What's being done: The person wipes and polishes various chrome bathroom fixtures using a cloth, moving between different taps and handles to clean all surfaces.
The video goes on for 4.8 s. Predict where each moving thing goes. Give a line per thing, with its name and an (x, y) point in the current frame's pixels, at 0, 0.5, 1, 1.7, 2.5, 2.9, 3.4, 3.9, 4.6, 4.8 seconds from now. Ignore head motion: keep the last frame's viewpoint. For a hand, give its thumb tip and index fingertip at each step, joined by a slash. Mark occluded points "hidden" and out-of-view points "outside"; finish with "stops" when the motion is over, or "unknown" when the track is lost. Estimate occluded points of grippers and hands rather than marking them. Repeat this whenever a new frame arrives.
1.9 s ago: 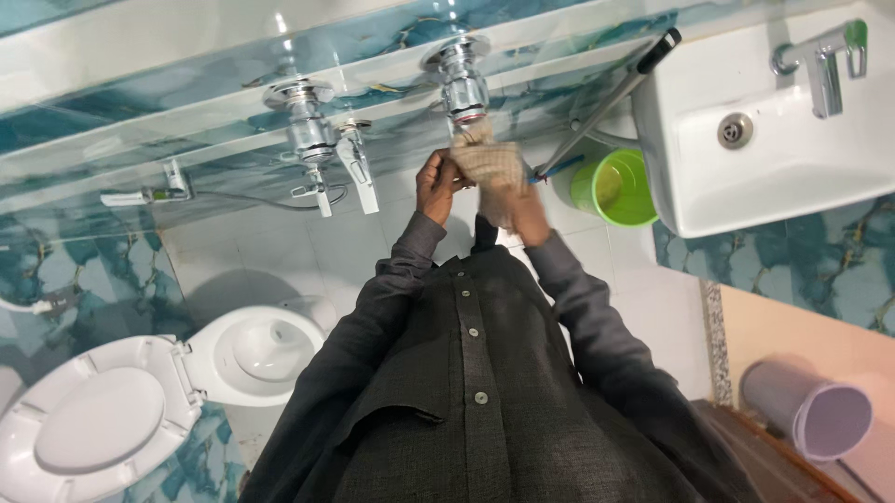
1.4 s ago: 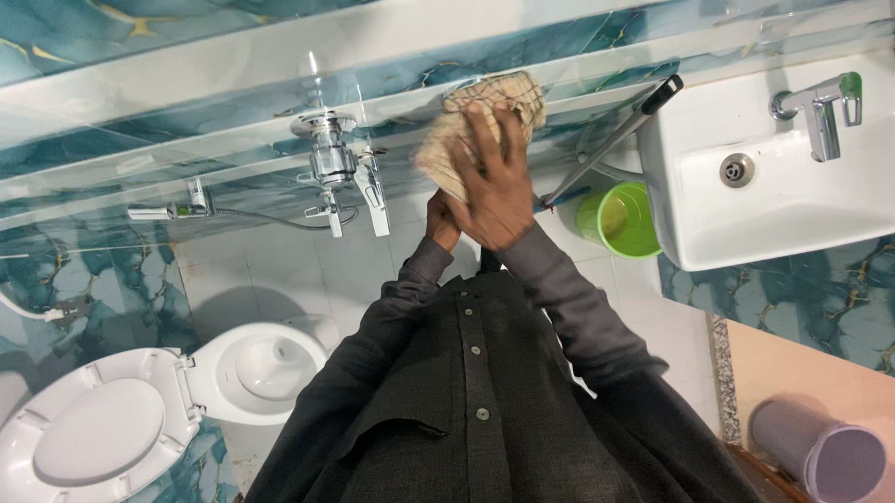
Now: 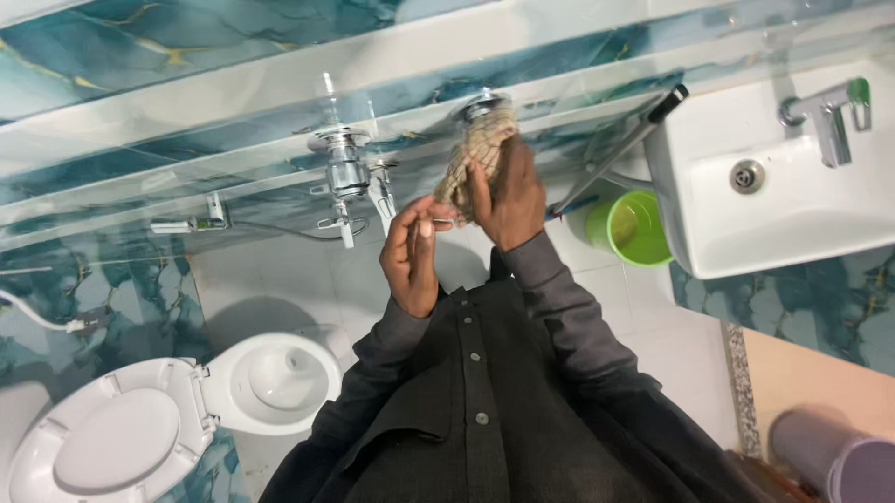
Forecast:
beige checkered cloth: (475, 158) (484, 136) (485, 161) (497, 149) (492, 120) (512, 127) (496, 126) (506, 107) (517, 117) (509, 109)
left hand: (426, 222)/(430, 192) (400, 148)/(397, 136) (405, 146)/(399, 139) (405, 150)/(401, 146) (404, 151)/(398, 145) (405, 152)/(402, 145) (397, 149)/(393, 143) (399, 147)/(396, 142) (509, 168)/(485, 115) (504, 172)/(486, 126)
right hand: (475, 153)/(509, 119) (491, 128)/(525, 112) (527, 118)/(501, 118) (534, 121)/(520, 133) (462, 148)/(478, 121) (504, 140)/(515, 111) (523, 114)/(537, 96) (527, 112)/(524, 99) (520, 129)/(520, 112) (517, 129)/(520, 104)

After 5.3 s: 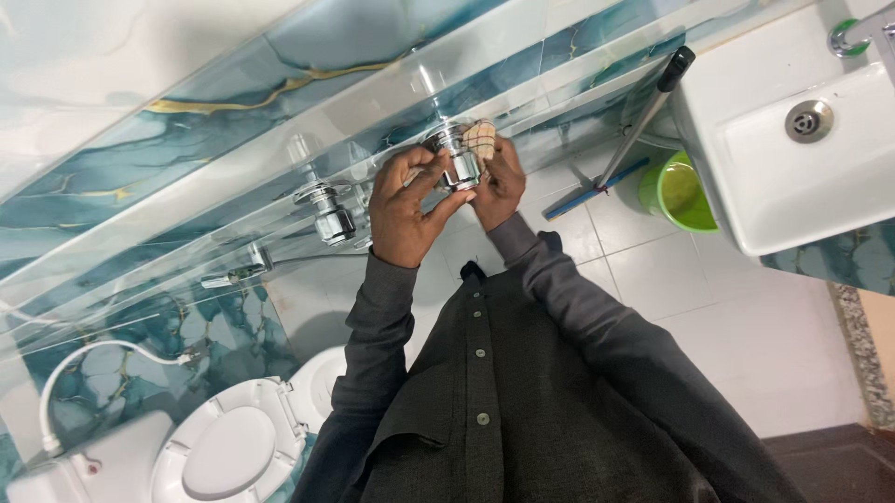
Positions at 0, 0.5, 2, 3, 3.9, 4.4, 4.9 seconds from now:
beige checkered cloth: (480, 140) (483, 131) (442, 256) (442, 283) (474, 183) (496, 157) (497, 154)
left hand: (472, 200)/(445, 155) (471, 192)/(451, 142) (413, 256)/(423, 257) (427, 282)/(439, 272) (452, 141)/(475, 126) (462, 139)/(478, 127) (447, 146)/(472, 126)
right hand: (473, 160)/(470, 146) (455, 161)/(456, 143) (468, 312)/(469, 234) (535, 217)/(519, 215) (560, 198)/(549, 192) (564, 206)/(554, 198) (561, 207)/(550, 203)

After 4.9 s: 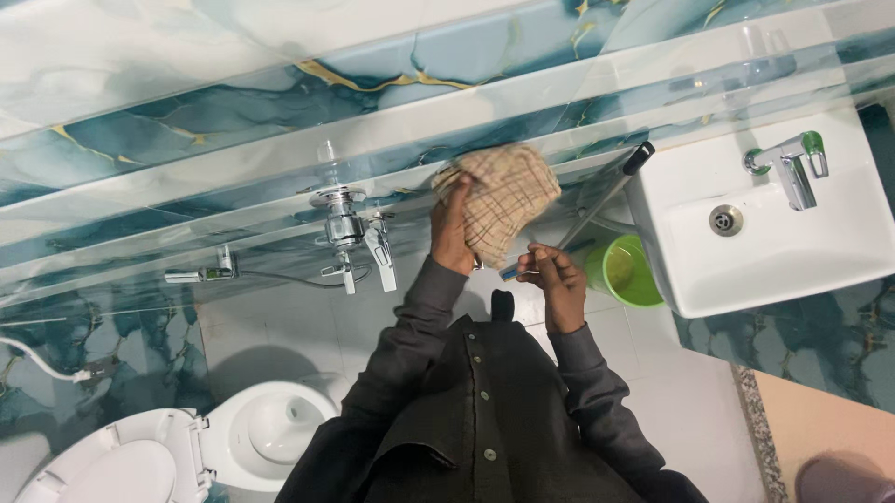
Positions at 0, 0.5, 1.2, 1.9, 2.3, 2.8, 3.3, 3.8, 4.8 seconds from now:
beige checkered cloth: (498, 196) (497, 194) (492, 199) (449, 272) (460, 267) (446, 278) (445, 299) (442, 263) (459, 207)
left hand: (458, 180)/(478, 170) (451, 180)/(475, 167) (452, 182)/(473, 174) (395, 253)/(441, 230) (401, 262)/(449, 232) (405, 285)/(454, 267) (427, 326)/(461, 316) (452, 295)/(462, 277) (439, 184)/(462, 165)
right hand: (542, 252)/(531, 248) (542, 253)/(535, 245) (545, 264)/(538, 257) (561, 261)/(552, 254) (494, 277)/(511, 225) (438, 332)/(430, 316) (396, 363)/(383, 344) (419, 347)/(414, 323) (544, 287)/(539, 279)

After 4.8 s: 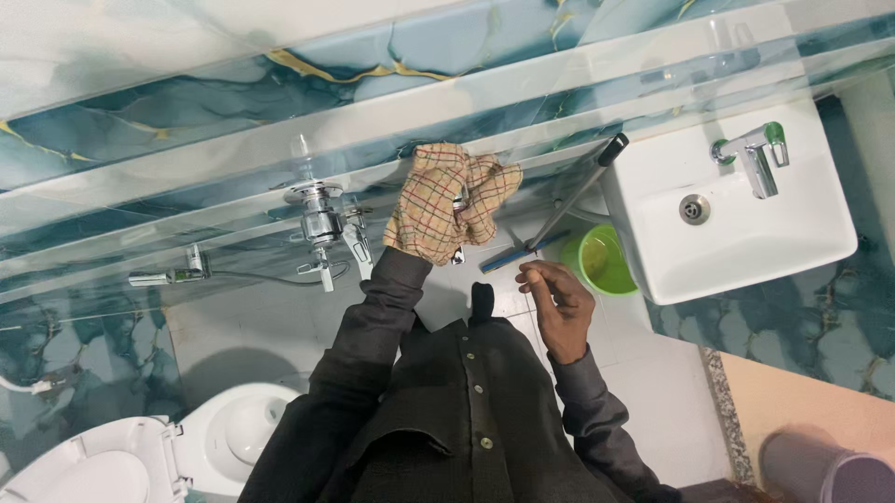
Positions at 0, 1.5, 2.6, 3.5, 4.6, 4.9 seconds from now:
beige checkered cloth: (445, 198) (490, 186) (460, 182) (475, 209) (423, 181) (454, 181)
left hand: (424, 175)/(446, 157) (492, 225)/(486, 200) (487, 215)/(484, 188) (417, 182)/(452, 174) (457, 225)/(423, 200) (494, 214)/(498, 192)
right hand: (531, 276)/(526, 269) (520, 252)/(514, 247) (526, 263)/(521, 257) (514, 260)/(508, 255) (521, 255)/(515, 250) (516, 252)/(510, 249)

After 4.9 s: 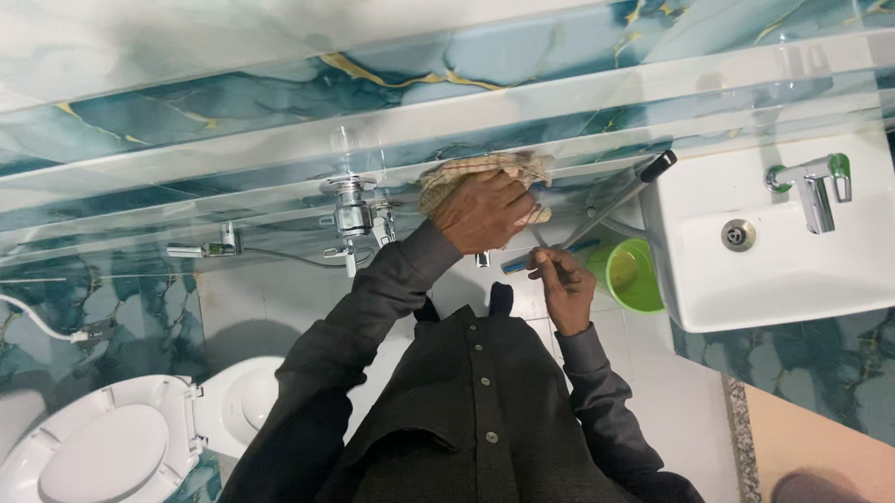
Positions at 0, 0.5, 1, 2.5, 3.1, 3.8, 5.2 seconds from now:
beige checkered cloth: (482, 177) (462, 171) (510, 205) (506, 204) (476, 217) (479, 189) (525, 244)
left hand: (520, 215)/(526, 192) (493, 213)/(456, 181) (439, 181)/(493, 167) (461, 181)/(484, 171) (460, 180)/(469, 185) (517, 221)/(498, 185) (504, 239)/(510, 235)
right hand: (539, 255)/(533, 250) (535, 259)/(529, 255) (541, 261)/(534, 256) (531, 267)/(526, 263) (524, 264)/(518, 261) (519, 253)/(512, 251) (550, 229)/(559, 221)

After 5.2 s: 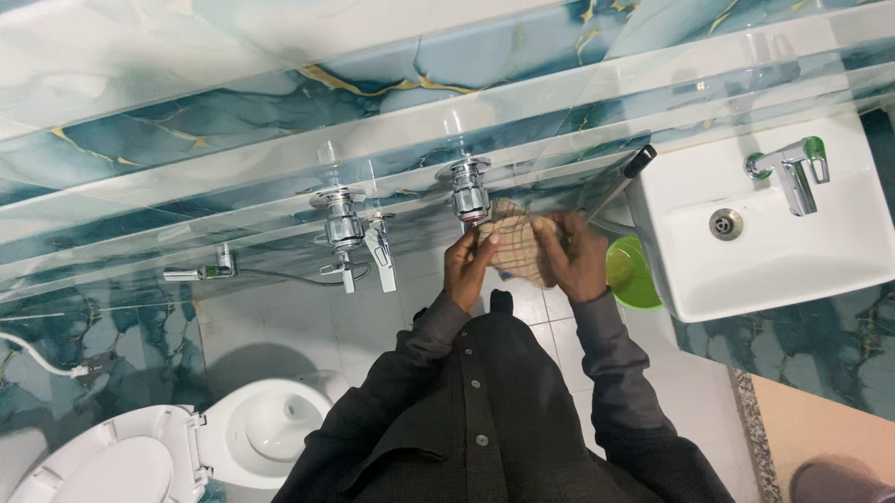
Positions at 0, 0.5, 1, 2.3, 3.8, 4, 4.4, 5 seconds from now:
beige checkered cloth: (515, 243) (500, 253) (490, 179) (475, 180) (471, 245) (476, 244) (442, 214) (467, 205)
left hand: (494, 239)/(501, 236) (457, 233)/(454, 239) (462, 192)/(469, 191) (437, 197)/(430, 189) (440, 267)/(436, 249) (432, 264)/(437, 247) (419, 220)/(422, 197) (434, 212)/(439, 193)
right hand: (537, 227)/(547, 220) (550, 252)/(545, 249) (498, 183)/(504, 167) (506, 168)/(512, 163) (533, 194)/(534, 192) (548, 191)/(549, 192) (489, 197)/(489, 191) (485, 180)/(495, 173)

